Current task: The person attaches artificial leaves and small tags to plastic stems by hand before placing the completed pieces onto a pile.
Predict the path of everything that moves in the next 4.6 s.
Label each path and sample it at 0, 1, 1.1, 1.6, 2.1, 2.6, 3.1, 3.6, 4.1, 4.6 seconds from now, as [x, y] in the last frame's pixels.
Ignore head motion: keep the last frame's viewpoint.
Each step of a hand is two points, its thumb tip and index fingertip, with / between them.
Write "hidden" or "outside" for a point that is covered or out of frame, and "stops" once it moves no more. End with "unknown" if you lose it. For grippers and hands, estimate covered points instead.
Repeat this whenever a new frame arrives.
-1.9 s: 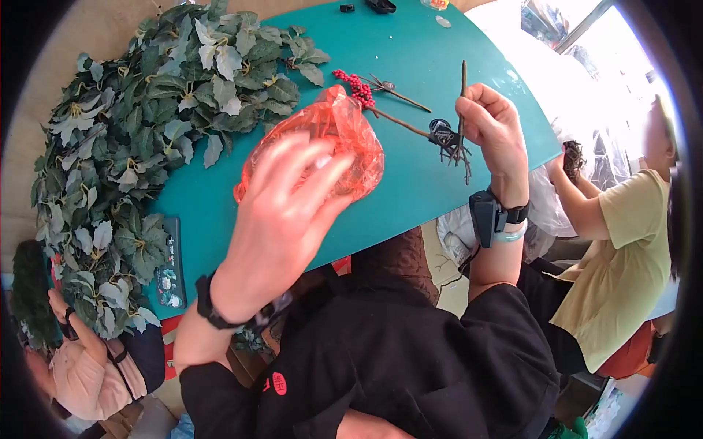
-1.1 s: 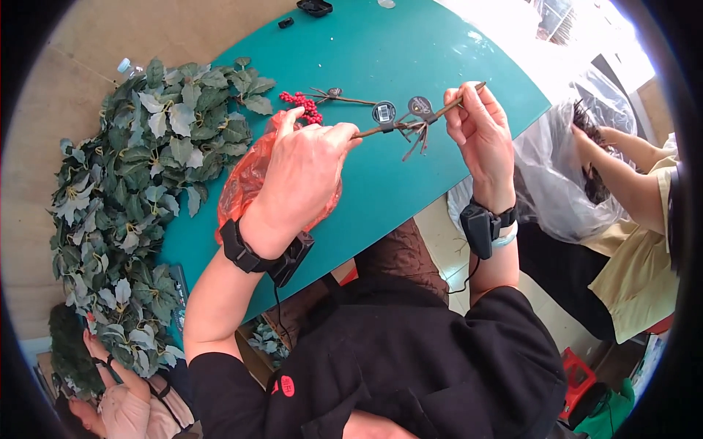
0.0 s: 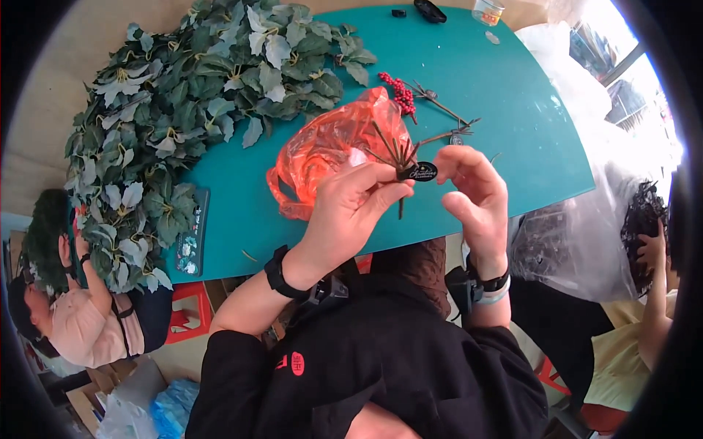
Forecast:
brown branched plastic stem with black tag: [402, 173] [373, 183] [369, 184] [366, 194] [357, 195] [350, 195] [344, 189] [311, 172] [402, 178] [402, 177]
brown branched plastic stem with black tag: [448, 134] [448, 134] [448, 134] [448, 134] [448, 134] [448, 134] [451, 127] [418, 165] [459, 162] [478, 163]
left hand: [405, 188]/[407, 177] [372, 197]/[374, 190] [369, 198]/[368, 190] [366, 206]/[362, 203] [357, 210]/[361, 208] [349, 204]/[357, 205] [343, 202]/[353, 192] [357, 186]/[357, 165] [442, 183]/[441, 170] [451, 183]/[448, 173]
right hand: [436, 191]/[438, 162] [379, 185]/[389, 183] [381, 189]/[391, 182] [372, 196]/[376, 192] [372, 196]/[372, 191] [456, 143]/[461, 140] [462, 135]/[474, 137] [440, 177]/[449, 180] [469, 181]/[480, 189] [464, 178]/[462, 183]

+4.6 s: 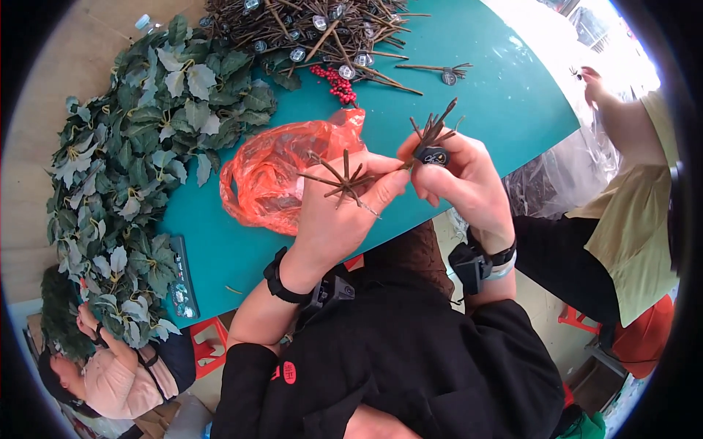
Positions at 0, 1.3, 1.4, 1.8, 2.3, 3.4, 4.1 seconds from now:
brown branched plastic stem with black tag: [346, 184] [286, 173] [293, 170] [316, 214] [294, 209] [338, 189] [344, 176]
brown branched plastic stem with black tag: [422, 151] [399, 164] [384, 157] stops
green three-leaf artificial sprig: hidden hidden hidden hidden hidden [166, 171] [196, 225]
left hand: [401, 177]/[398, 165] [307, 186]/[309, 159] [310, 192]/[320, 168] [322, 224]/[356, 242] [302, 222]/[312, 227] [157, 169]/[154, 163] [191, 242]/[192, 229]
right hand: [415, 169]/[415, 173] [429, 136]/[438, 139] [442, 103]/[448, 100] [320, 201]/[302, 156] [299, 206]/[291, 188] [325, 182]/[323, 170] [327, 162]/[327, 153]

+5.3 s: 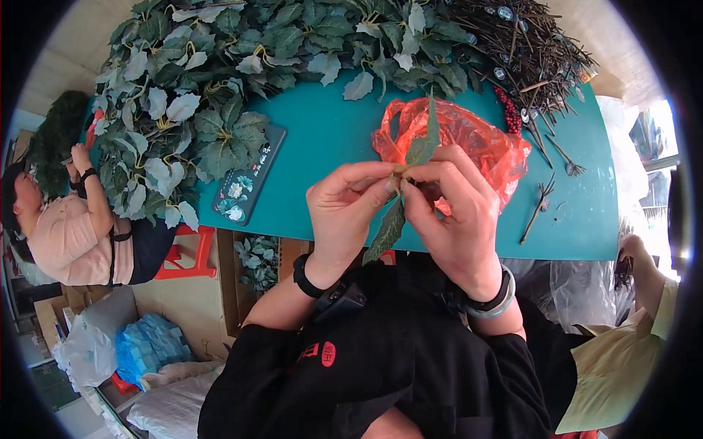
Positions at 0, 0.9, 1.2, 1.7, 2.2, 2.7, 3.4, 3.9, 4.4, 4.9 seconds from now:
brown branched plastic stem with black tag: [415, 191] [400, 195] [395, 196] [393, 203] [397, 206] [397, 205] [389, 211] [389, 201] [396, 201] [403, 219]
green three-leaf artificial sprig: [404, 172] [401, 177] [399, 178] [401, 179] [410, 179] [403, 179] [396, 187] [401, 176] [411, 176] [421, 178]
left hand: [391, 185]/[387, 165] [382, 178]/[393, 167] [378, 179]/[388, 168] [378, 182]/[388, 171] [385, 189]/[395, 178] [382, 179]/[391, 168] [381, 187]/[388, 181] [379, 183]/[381, 171] [394, 188]/[395, 176] [402, 190]/[402, 177]
right hand: [411, 185]/[413, 175] [406, 191]/[409, 181] [405, 191]/[410, 182] [405, 192]/[408, 182] [406, 190]/[412, 179] [406, 191]/[412, 185] [400, 199]/[400, 189] [400, 190]/[394, 181] [415, 183]/[408, 170] [424, 185]/[419, 173]

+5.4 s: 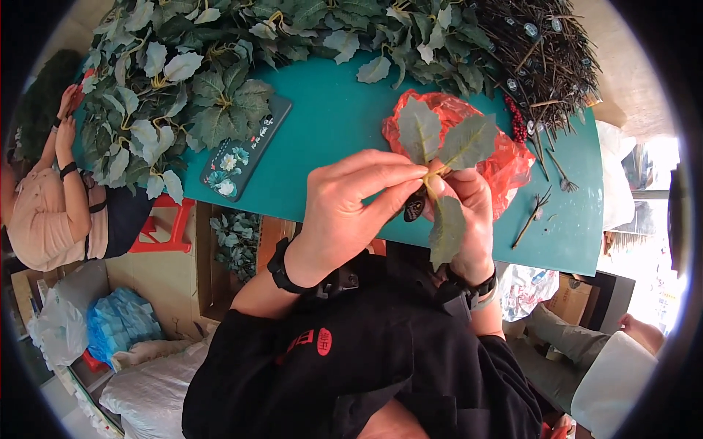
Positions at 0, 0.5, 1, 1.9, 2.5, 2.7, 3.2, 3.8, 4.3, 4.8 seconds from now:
brown branched plastic stem with black tag: [418, 198] [406, 196] [400, 195] [401, 196] [410, 167] [410, 162] [420, 170] [232, 146] [180, 273] hidden
brown branched plastic stem with black tag: [533, 216] [533, 216] [533, 216] [533, 216] [533, 216] [533, 216] [533, 216] [533, 216] [531, 215] [517, 203]
green three-leaf artificial sprig: [436, 171] [423, 172] [410, 169] [413, 163] [414, 109] [415, 107] [441, 133] [241, 95] [175, 263] hidden
left hand: [412, 181]/[417, 172] [399, 177]/[401, 172] [394, 176]/[397, 169] [397, 170]/[401, 157] [409, 190]/[413, 178] [405, 188]/[412, 180] [408, 198]/[414, 197] [270, 188]/[276, 180] [184, 283]/[181, 281] [265, 199]/[267, 185]
right hand: [438, 179]/[433, 169] [424, 182]/[432, 175] [410, 183]/[414, 175] [413, 177]/[422, 170] [454, 193]/[485, 131] [460, 198]/[494, 136] [484, 180]/[489, 164] [492, 207]/[499, 201] [523, 230]/[529, 234] [506, 225]/[504, 228]

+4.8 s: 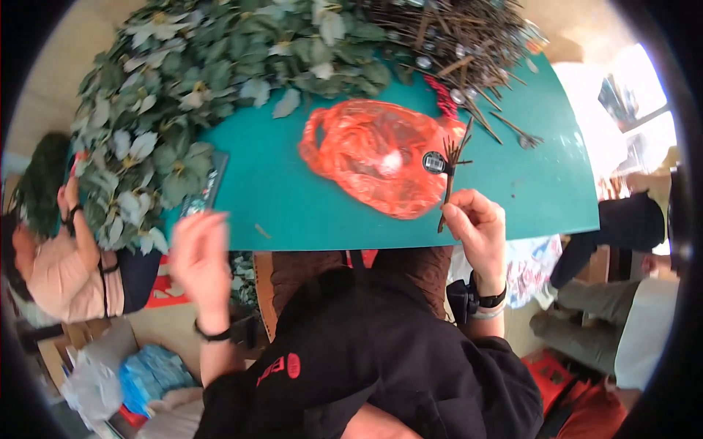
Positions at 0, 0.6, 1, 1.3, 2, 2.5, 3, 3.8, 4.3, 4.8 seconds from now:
brown branched plastic stem with black tag: [450, 179] [387, 183] [374, 204] [370, 207] [362, 222] [365, 196] [368, 184] [361, 205] [360, 205] [366, 202]
left hand: [214, 236]/[213, 225] [369, 189]/[372, 174] [359, 187]/[364, 161] [355, 193]/[358, 166] [349, 211]/[340, 198] [349, 181]/[336, 178] [362, 192]/[363, 187] [363, 214]/[361, 208] [361, 218]/[360, 214] [368, 215]/[366, 209]
right hand: [446, 206]/[446, 210] [385, 220]/[388, 221] [382, 237]/[386, 240] [385, 234]/[386, 242] [386, 248]/[382, 257] [380, 221]/[378, 230] [371, 210]/[369, 208] [367, 206]/[364, 185] [368, 202]/[366, 191] [373, 195]/[379, 192]

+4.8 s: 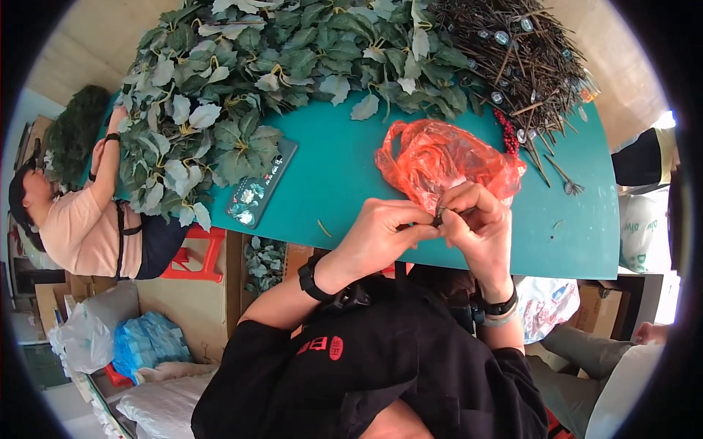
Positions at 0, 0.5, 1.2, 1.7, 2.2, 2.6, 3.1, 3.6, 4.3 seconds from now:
brown branched plastic stem with black tag: [435, 221] [523, 231] [489, 212] [501, 197] [496, 224] [441, 231] [400, 239] [392, 213] [386, 207]
green three-leaf artificial sprig: hidden hidden [357, 49] [366, 44] [328, 42] [323, 102] [340, 124] [387, 183] [390, 186]
left hand: [431, 232]/[430, 227] [392, 93]/[388, 81] [359, 35]/[349, 31] [365, 35]/[353, 32] [321, 39]/[315, 36] [311, 98]/[310, 93] [339, 131]/[336, 119] [378, 190]/[369, 167] [378, 193]/[372, 173]
right hand: [444, 216]/[450, 214] [527, 229]/[531, 226] [474, 187]/[479, 182] [497, 180]/[499, 183] [500, 208]/[502, 208] [450, 217]/[450, 214] [405, 226]/[407, 222] [399, 202]/[403, 198] [398, 191]/[402, 189]

